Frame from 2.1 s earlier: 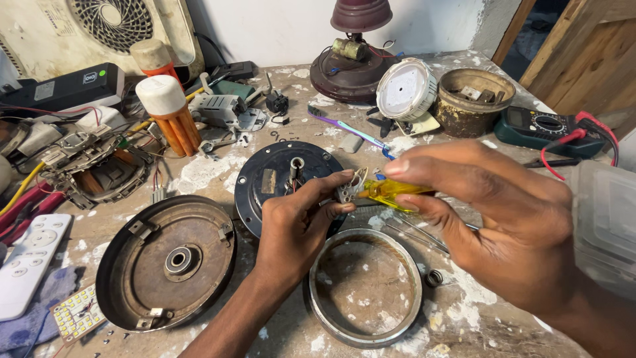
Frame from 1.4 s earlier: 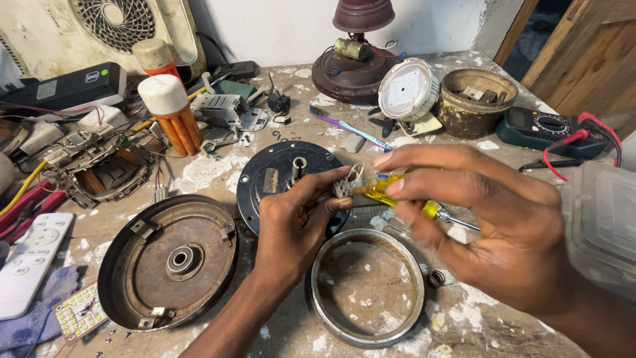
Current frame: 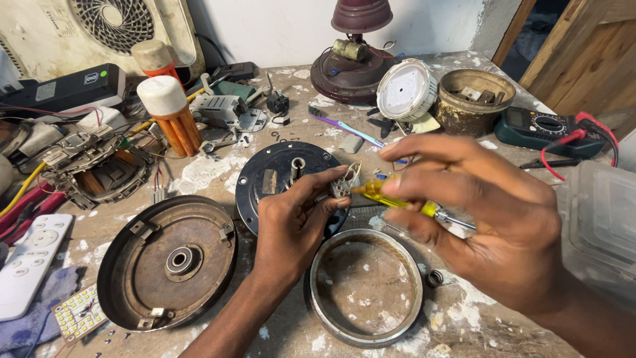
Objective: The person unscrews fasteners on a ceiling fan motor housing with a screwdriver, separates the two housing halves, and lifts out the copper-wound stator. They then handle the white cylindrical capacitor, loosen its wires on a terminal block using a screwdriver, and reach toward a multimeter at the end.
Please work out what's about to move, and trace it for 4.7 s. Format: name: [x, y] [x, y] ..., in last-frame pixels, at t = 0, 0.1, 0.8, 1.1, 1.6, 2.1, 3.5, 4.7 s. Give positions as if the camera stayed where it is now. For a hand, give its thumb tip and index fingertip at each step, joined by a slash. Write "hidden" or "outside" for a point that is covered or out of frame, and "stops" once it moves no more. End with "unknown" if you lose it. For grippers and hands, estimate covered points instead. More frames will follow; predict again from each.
yellow tester screwdriver: [379, 188] [391, 191] [382, 186] [399, 192] [417, 187] [421, 161] [449, 137] [420, 186]
white cylindrical capacitor: hidden hidden [366, 192] hidden hidden hidden [370, 217] hidden
terminal block with capacitor holder: [340, 188] [340, 187] [339, 187] [340, 187] [341, 187] [346, 189] [353, 198] [359, 207]
left hand: [335, 202]/[343, 169] [333, 202]/[342, 168] [333, 201]/[341, 168] [332, 201]/[342, 169] [336, 201]/[343, 169] [345, 205]/[352, 176] [354, 210]/[370, 189] [357, 219]/[367, 198]
right hand: [397, 203]/[397, 179] [394, 205]/[386, 187] [402, 207]/[402, 187] [390, 214]/[391, 193] [424, 202]/[427, 160] [385, 202]/[372, 179] [453, 140]/[440, 117] [403, 195]/[419, 156]

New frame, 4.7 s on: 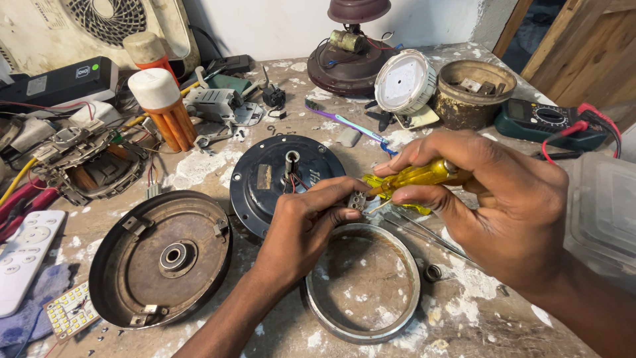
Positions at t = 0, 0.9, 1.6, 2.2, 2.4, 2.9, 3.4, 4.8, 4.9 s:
yellow tester screwdriver: [417, 177] [411, 179] [397, 184] [400, 181] [420, 165] [425, 166] [421, 188] [395, 176] [397, 178]
left hand: [354, 213]/[364, 191] [352, 212]/[361, 192] [355, 211]/[363, 189] [354, 213]/[361, 190] [356, 212]/[363, 186] [352, 209]/[358, 185] stops
right hand: [400, 187]/[417, 146] [419, 178]/[404, 151] [402, 189]/[392, 167] [399, 198]/[402, 178] [419, 183]/[430, 138] [419, 173]/[446, 140] [405, 204]/[445, 158] [409, 188]/[415, 162] [405, 195]/[415, 171]

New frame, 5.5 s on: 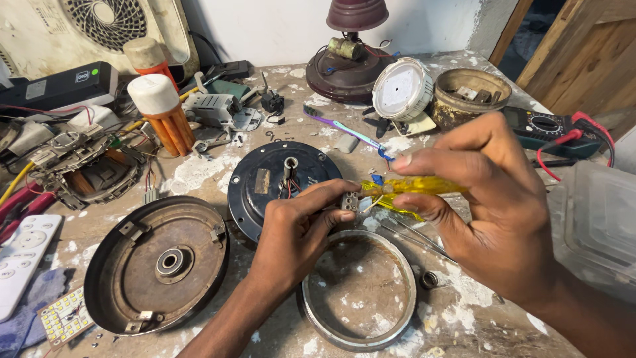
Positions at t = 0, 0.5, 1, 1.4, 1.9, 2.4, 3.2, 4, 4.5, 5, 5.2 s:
yellow tester screwdriver: [415, 185] [408, 181] [539, 165] [432, 151] [416, 161] [414, 186] [429, 166] [413, 207] [414, 206] [406, 203] [406, 203]
white cylindrical capacitor: hidden hidden hidden [371, 209] [373, 221] [368, 228] [363, 225] [358, 210] [362, 207] [357, 207] [357, 205]
terminal block with capacitor holder: [349, 202] [350, 202] [349, 202] [354, 206] [354, 206] [347, 201] [345, 195] [336, 186] stops
left hand: [347, 215]/[352, 190] [348, 215]/[351, 192] [346, 216]/[352, 191] [353, 218]/[361, 191] [354, 220]/[360, 193] [344, 212]/[359, 188] [343, 205]/[357, 181] [333, 197]/[343, 173] [340, 201]/[346, 174] [359, 224]/[348, 175] [360, 222]/[351, 176]
right hand: [395, 199]/[411, 157] [403, 192]/[420, 174] [474, 187]/[458, 169] [382, 213]/[380, 186] [380, 215]/[382, 195] [390, 207]/[388, 205] [382, 219]/[379, 195] [380, 228]/[365, 194] [377, 217]/[369, 191] [375, 211]/[366, 193] [374, 210]/[366, 191]

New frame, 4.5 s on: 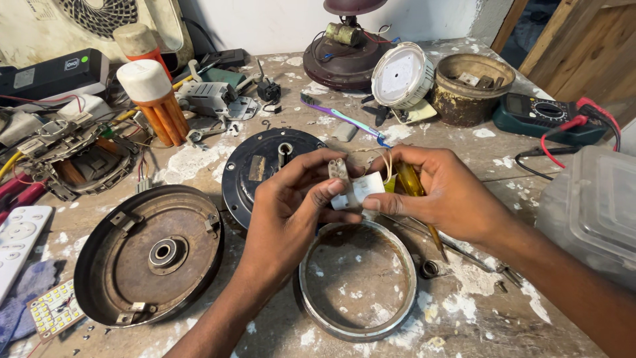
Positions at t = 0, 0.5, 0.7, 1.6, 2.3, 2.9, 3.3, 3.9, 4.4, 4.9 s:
yellow tester screwdriver: [414, 189] [406, 186] [406, 186] [432, 207] [436, 185] [460, 183] [465, 189] stops
white cylindrical capacitor: [360, 191] [355, 190] [354, 188] [370, 171] [404, 141] [417, 134] [420, 139] stops
terminal block with capacitor holder: [338, 170] [335, 170] [334, 169] [332, 162] [347, 179] [391, 199] [397, 193] [389, 183] stops
left hand: [336, 184]/[343, 156] [357, 207]/[345, 157] [358, 205]/[348, 157] [350, 196]/[341, 174] [365, 211]/[376, 175] [389, 218]/[388, 193] [396, 213]/[398, 188] [401, 199]/[385, 187] [398, 201]/[384, 191] [397, 206]/[378, 177]
right hand: [375, 201]/[368, 175] [373, 194]/[364, 177] [372, 194]/[364, 174] [389, 169]/[377, 162] [433, 118]/[410, 137] [439, 116]/[423, 133] [439, 121]/[424, 135] stops

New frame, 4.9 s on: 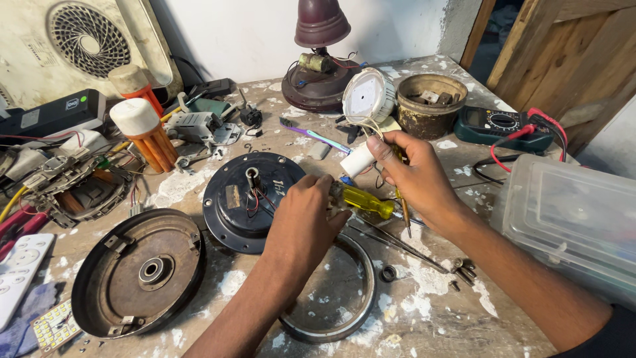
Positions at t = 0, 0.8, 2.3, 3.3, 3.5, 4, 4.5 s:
yellow tester screwdriver: [402, 199] [402, 200] [402, 204] [398, 202] [392, 220] [373, 171] [483, 80]
white cylindrical capacitor: [360, 159] [359, 160] [357, 163] [354, 164] [347, 185] [343, 205] [386, 232]
terminal block with capacitor holder: [334, 199] [323, 197] [311, 203] [309, 203] [306, 203] [299, 203] [292, 203]
left hand: [346, 217]/[329, 192] [335, 205]/[315, 202] [320, 212]/[294, 210] [320, 217]/[297, 210] [355, 227]/[334, 191] [350, 198]/[361, 190] [404, 236]/[401, 222]
right hand: [372, 143]/[365, 152] [374, 143]/[366, 152] [370, 147]/[363, 156] [368, 148]/[356, 154] [373, 167]/[344, 157] [345, 181]/[331, 156] [436, 122]/[450, 99]

